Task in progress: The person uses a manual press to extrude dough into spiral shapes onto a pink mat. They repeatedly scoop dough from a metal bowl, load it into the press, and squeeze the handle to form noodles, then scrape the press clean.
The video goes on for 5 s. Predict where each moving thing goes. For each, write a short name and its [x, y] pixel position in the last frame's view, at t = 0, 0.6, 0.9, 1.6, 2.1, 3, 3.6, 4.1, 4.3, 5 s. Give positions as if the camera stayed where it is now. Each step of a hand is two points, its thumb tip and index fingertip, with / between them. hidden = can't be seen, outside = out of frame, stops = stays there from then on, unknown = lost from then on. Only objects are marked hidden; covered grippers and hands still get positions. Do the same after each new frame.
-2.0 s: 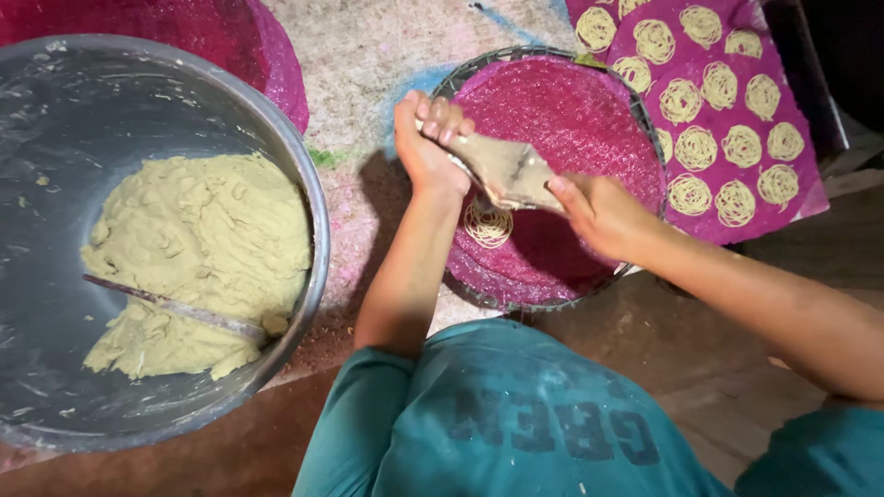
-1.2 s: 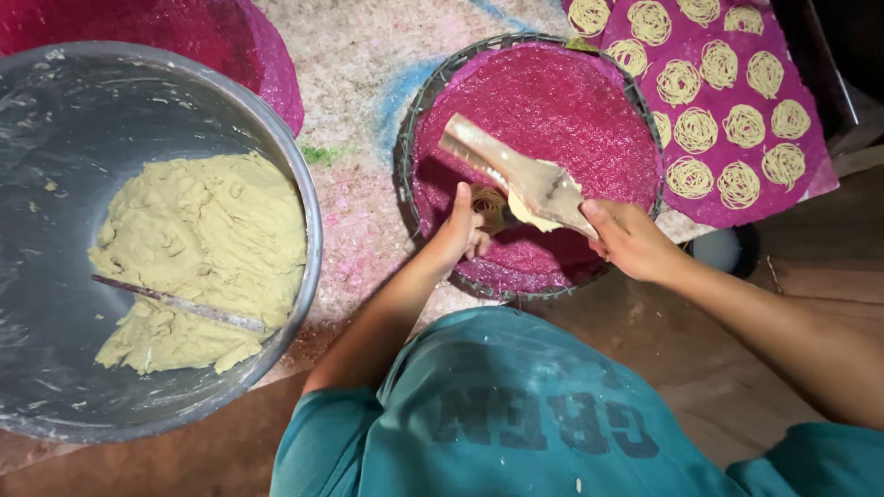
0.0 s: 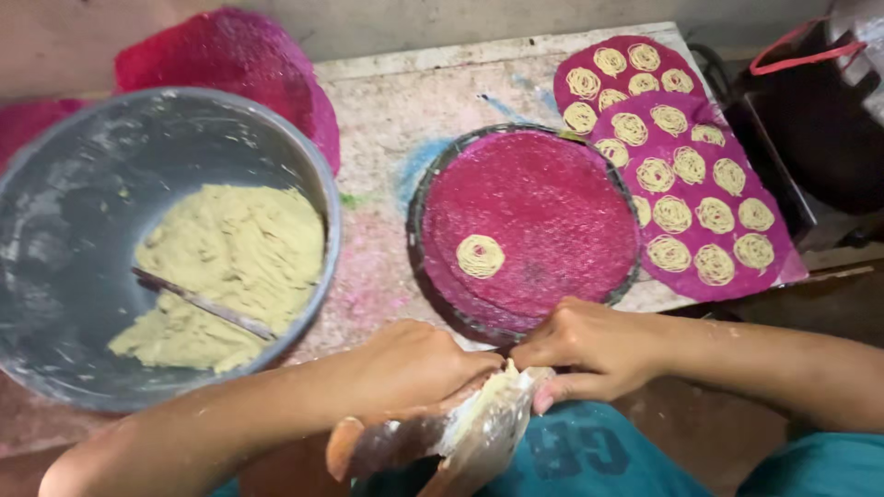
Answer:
wooden dough press: [470, 421] [118, 282] [71, 268] [65, 239] [57, 212] [76, 169] [47, 217] [102, 199] [29, 182] [31, 164]
flat wooden spatula: [204, 304] [204, 304] [204, 304] [204, 304] [204, 304] [209, 275] [214, 250] [137, 230] [109, 193] [121, 229]
left hand: [483, 391]/[493, 377] [99, 319]/[131, 328] [105, 305]/[104, 304] [154, 288]/[153, 283] [96, 237]/[45, 177] [104, 188]/[103, 176] [78, 235]/[31, 171] [115, 243]/[119, 206] [67, 205]/[14, 162] [72, 179]/outside
right hand: [535, 418]/[543, 381] [209, 215]/[165, 196] [116, 229]/[60, 194] [24, 213]/[2, 192] [78, 244]/[32, 242] [183, 364]/[209, 352] [177, 276]/[189, 261] [81, 264]/[72, 244] [116, 254]/[59, 193] [95, 261]/[80, 227]

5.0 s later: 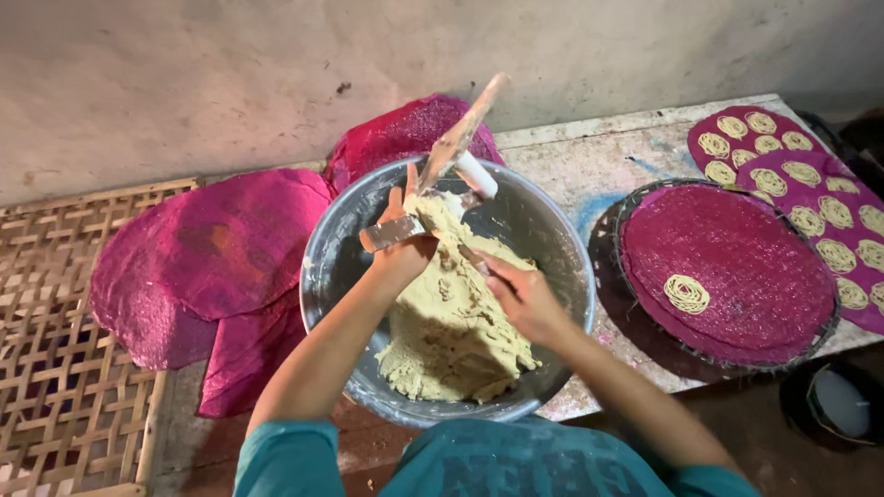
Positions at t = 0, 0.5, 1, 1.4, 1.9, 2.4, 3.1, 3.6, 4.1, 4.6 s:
wooden dough press: [434, 204] [467, 261] [465, 266] [447, 265] [433, 224] [454, 210] [474, 260] [466, 259] [453, 230] [659, 303]
flat wooden spatula: [472, 258] [541, 258] [570, 242] [586, 254] [501, 230] [514, 247] [562, 270] [558, 275] [477, 311] [477, 311]
left hand: [449, 217]/[411, 151] [471, 292]/[479, 260] [463, 300]/[469, 277] [456, 285]/[454, 247] [446, 231]/[440, 189] [463, 225]/[424, 158] [488, 279]/[498, 240] [469, 281]/[481, 252] [456, 276]/[457, 249] [651, 344]/[655, 313]
right hand: [489, 280]/[477, 253] [505, 279]/[496, 265] [541, 276]/[527, 258] [574, 275]/[556, 261] [525, 262]/[509, 228] [517, 261]/[510, 236] [517, 281]/[511, 269] [506, 283]/[501, 271] [524, 274]/[514, 239] [796, 320]/[791, 268]

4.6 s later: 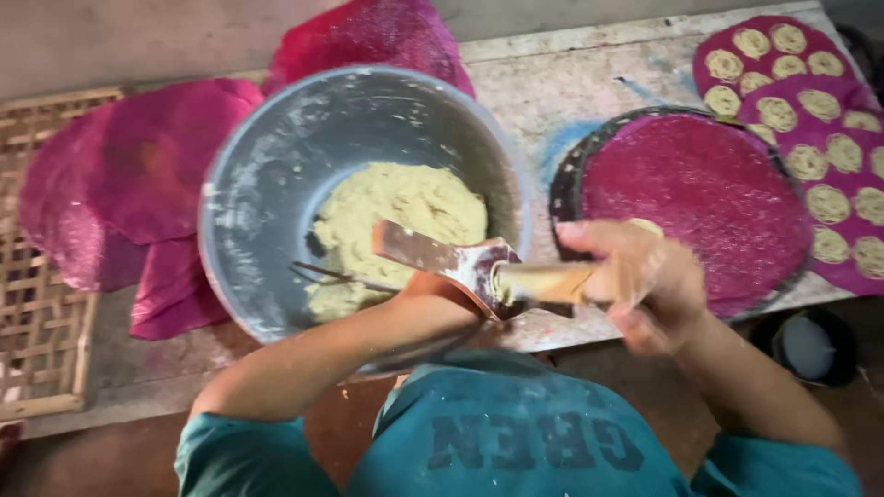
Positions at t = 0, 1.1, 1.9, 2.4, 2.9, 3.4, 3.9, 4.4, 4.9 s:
wooden dough press: [504, 280] [776, 220] [691, 198] [671, 196] [670, 186] [663, 187] [665, 201] [719, 192] [758, 187]
round woven tray with pink mat: [687, 214] [631, 213] [669, 181] stops
left hand: [509, 319]/[518, 285] [563, 187]/[549, 178] [615, 129]/[650, 104] [590, 135]/[603, 131] [584, 126]/[599, 122] [578, 123]/[593, 121] [586, 201]/[599, 205] [598, 205]/[606, 179] [617, 228]/[625, 211]
right hand: [626, 314]/[619, 256] [810, 311]/[770, 257] [749, 225]/[700, 259] [720, 220]/[707, 266] [717, 207]/[715, 253] [703, 211]/[707, 252] [721, 220]/[700, 255] [777, 223]/[727, 249] [817, 226]/[742, 239]

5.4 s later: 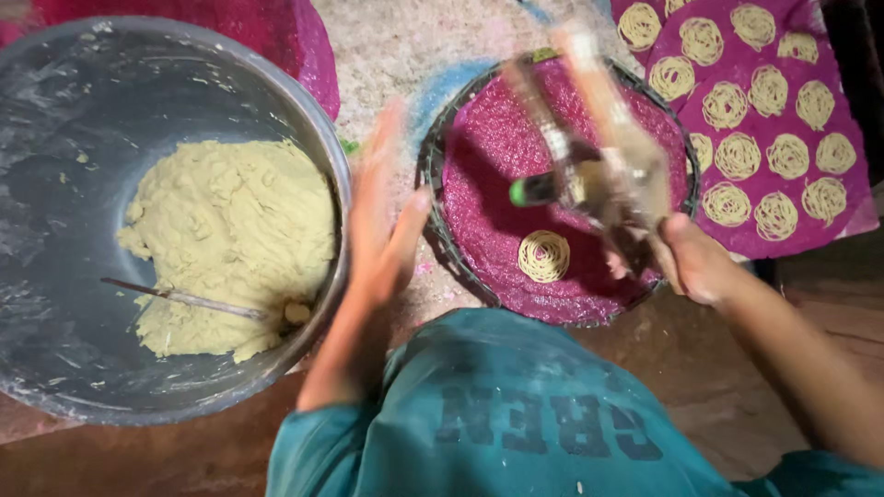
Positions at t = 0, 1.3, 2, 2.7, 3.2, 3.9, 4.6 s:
wooden dough press: [608, 173] [548, 171] [557, 177] [599, 153] [635, 156] [532, 141] [489, 122]
left hand: [425, 195]/[392, 109] [415, 91]/[441, 107] [441, 92]/[489, 96] [473, 185]/[488, 163] [471, 182]/[472, 180] [422, 50]/[456, 63] [371, 46]/[405, 70]
right hand: [660, 215]/[613, 234] [600, 191]/[616, 234] [606, 207]/[618, 242] [647, 205]/[606, 208] [679, 214]/[620, 221] [584, 154]/[574, 199] [541, 137]/[548, 167]

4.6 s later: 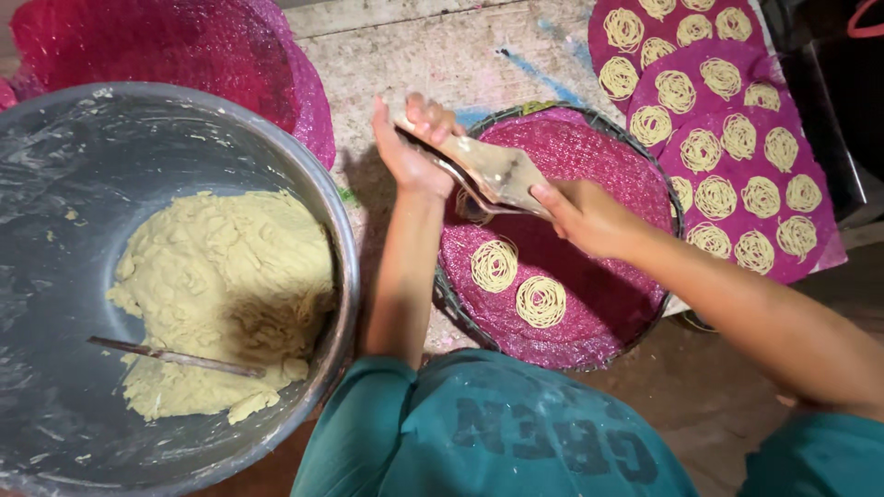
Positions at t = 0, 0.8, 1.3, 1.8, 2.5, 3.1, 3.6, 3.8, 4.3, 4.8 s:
wooden dough press: [490, 174] [525, 163] [539, 143] [501, 185] outside outside outside outside outside outside
flat wooden spatula: [177, 356] [177, 356] [177, 356] [177, 356] hidden hidden [103, 338] [92, 351] [54, 395] outside
left hand: [380, 103]/[412, 126] [418, 97]/[449, 109] [450, 149]/[470, 155] [445, 166]/[458, 168] [178, 399]/[219, 367] outside outside outside outside outside
right hand: [540, 189]/[545, 215] [571, 175]/[575, 192] [575, 173]/[575, 191] [576, 302]/[582, 246] outside outside [136, 360]/[121, 334] [87, 346]/[101, 331] [120, 424]/[112, 400] outside

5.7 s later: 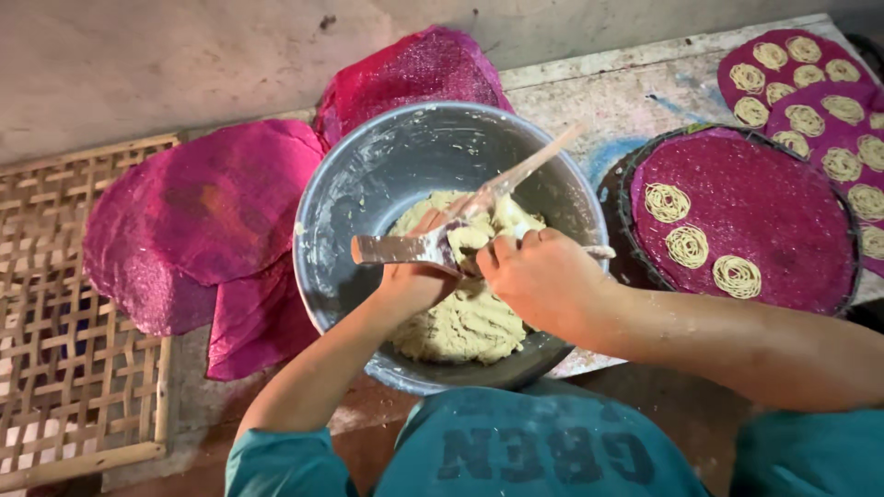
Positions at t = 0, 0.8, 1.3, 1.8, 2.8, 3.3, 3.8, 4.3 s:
wooden dough press: [459, 237] [419, 235] [419, 239] [392, 200] [373, 135] [648, 257] [833, 264] outside
flat wooden spatula: [546, 253] [592, 235] [578, 230] [565, 219] [470, 262] [428, 273] stops
round woven tray with pink mat: [739, 228] [739, 228] [739, 228] [739, 228] [739, 228] [739, 228] [739, 228] [708, 233]
left hand: [471, 260]/[463, 197] [457, 272]/[453, 215] [445, 256]/[436, 177] [427, 221]/[402, 151] [404, 163]/[383, 135] [623, 296]/[635, 259] [817, 300]/[821, 282] [670, 140]/[637, 130]
right hand: [514, 270]/[503, 251] [582, 247]/[548, 216] [603, 262]/[574, 236] [561, 240]/[529, 211] [498, 284]/[478, 267] [840, 208]/[794, 152] outside outside

